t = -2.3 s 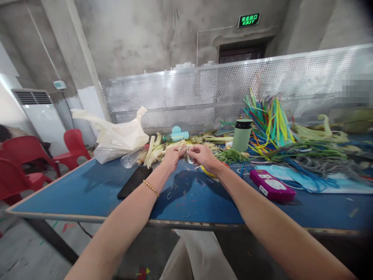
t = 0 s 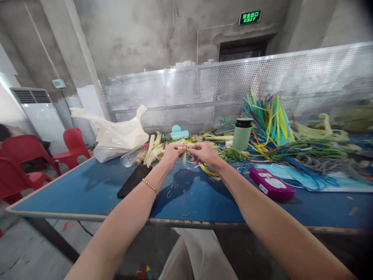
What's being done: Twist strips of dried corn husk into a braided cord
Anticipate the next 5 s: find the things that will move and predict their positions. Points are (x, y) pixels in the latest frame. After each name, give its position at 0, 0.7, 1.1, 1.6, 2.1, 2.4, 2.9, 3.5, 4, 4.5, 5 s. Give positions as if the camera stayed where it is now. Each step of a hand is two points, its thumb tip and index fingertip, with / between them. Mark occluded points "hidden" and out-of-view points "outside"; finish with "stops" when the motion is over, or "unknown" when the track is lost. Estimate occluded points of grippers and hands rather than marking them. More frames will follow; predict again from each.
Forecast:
pale corn husk braid: (185, 150) (187, 150) (187, 150) (189, 150) (190, 150) (190, 150) (190, 150) (188, 152) (192, 151) stops
left hand: (191, 148)/(190, 147) (191, 149)/(190, 147) (192, 149)/(190, 146) (193, 152)/(192, 147) (193, 148)/(190, 151) (193, 152)/(191, 152) (193, 153)/(192, 152) (191, 154)/(190, 153) (196, 157)/(192, 156) (195, 155)/(191, 157) (194, 158)/(192, 157)
right hand: (188, 150)/(190, 154) (189, 149)/(191, 151) (188, 148)/(191, 151) (189, 144)/(193, 150) (189, 145)/(194, 150) (189, 146)/(193, 150) (189, 146)/(194, 151) (195, 144)/(194, 146) (191, 148)/(191, 152) stops

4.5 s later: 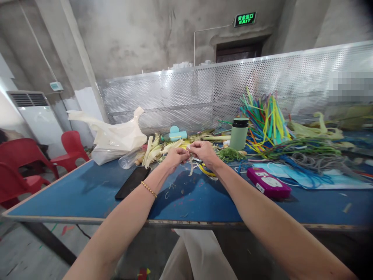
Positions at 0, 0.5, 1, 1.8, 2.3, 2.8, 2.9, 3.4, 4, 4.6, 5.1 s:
pale corn husk braid: (190, 153) (189, 153) (190, 153) (186, 153) (185, 152) (185, 154) (182, 155) (184, 152) stops
left hand: (192, 156)/(188, 157) (191, 159)/(189, 158) (192, 154)/(190, 156) (189, 150)/(185, 152) (189, 149)/(185, 151) (189, 152)/(187, 155) (187, 151)/(186, 153) (188, 149)/(184, 148) stops

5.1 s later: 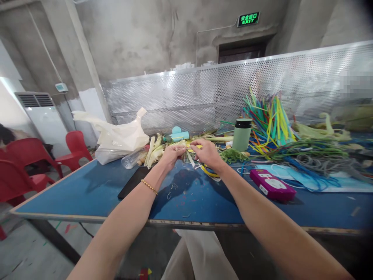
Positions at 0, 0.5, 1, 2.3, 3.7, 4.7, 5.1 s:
right hand: (191, 147)/(190, 148) (187, 152)/(191, 154) (189, 151)/(192, 152) (188, 150)/(195, 155) (190, 150)/(196, 152) stops

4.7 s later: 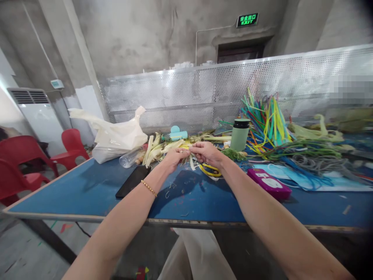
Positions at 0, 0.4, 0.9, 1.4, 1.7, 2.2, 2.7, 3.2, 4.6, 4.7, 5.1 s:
left hand: (194, 153)/(190, 154) (194, 154)/(189, 156) (194, 156)/(190, 157) (192, 153)/(188, 154) (189, 149)/(186, 150) (189, 151)/(187, 153) stops

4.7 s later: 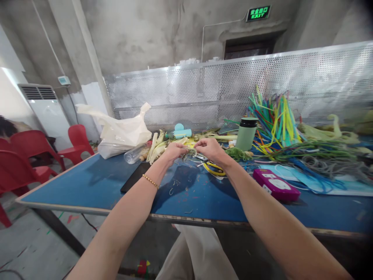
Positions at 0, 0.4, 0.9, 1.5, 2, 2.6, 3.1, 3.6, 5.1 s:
right hand: (198, 151)/(195, 150) (195, 150)/(196, 155) (193, 148)/(195, 152) (192, 151)/(194, 155) (191, 151)/(193, 154) (190, 149)/(193, 153) (189, 150)/(192, 152) (189, 148)/(193, 151) (191, 151)/(193, 151)

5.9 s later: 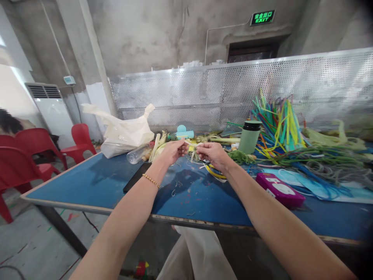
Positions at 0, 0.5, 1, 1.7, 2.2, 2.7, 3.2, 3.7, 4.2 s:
left hand: (186, 137)/(187, 145) (196, 152)/(193, 154) (198, 152)/(192, 153) (196, 151)/(196, 152) (198, 152)/(194, 152) (199, 150)/(195, 150) (196, 148)/(194, 146) (201, 157)/(201, 151) (202, 152)/(199, 152)
right hand: (194, 149)/(197, 150) (193, 147)/(199, 150) (195, 146)/(202, 150) (197, 145)/(206, 148) (194, 143)/(200, 150) (194, 145)/(199, 150) (202, 141)/(204, 148) stops

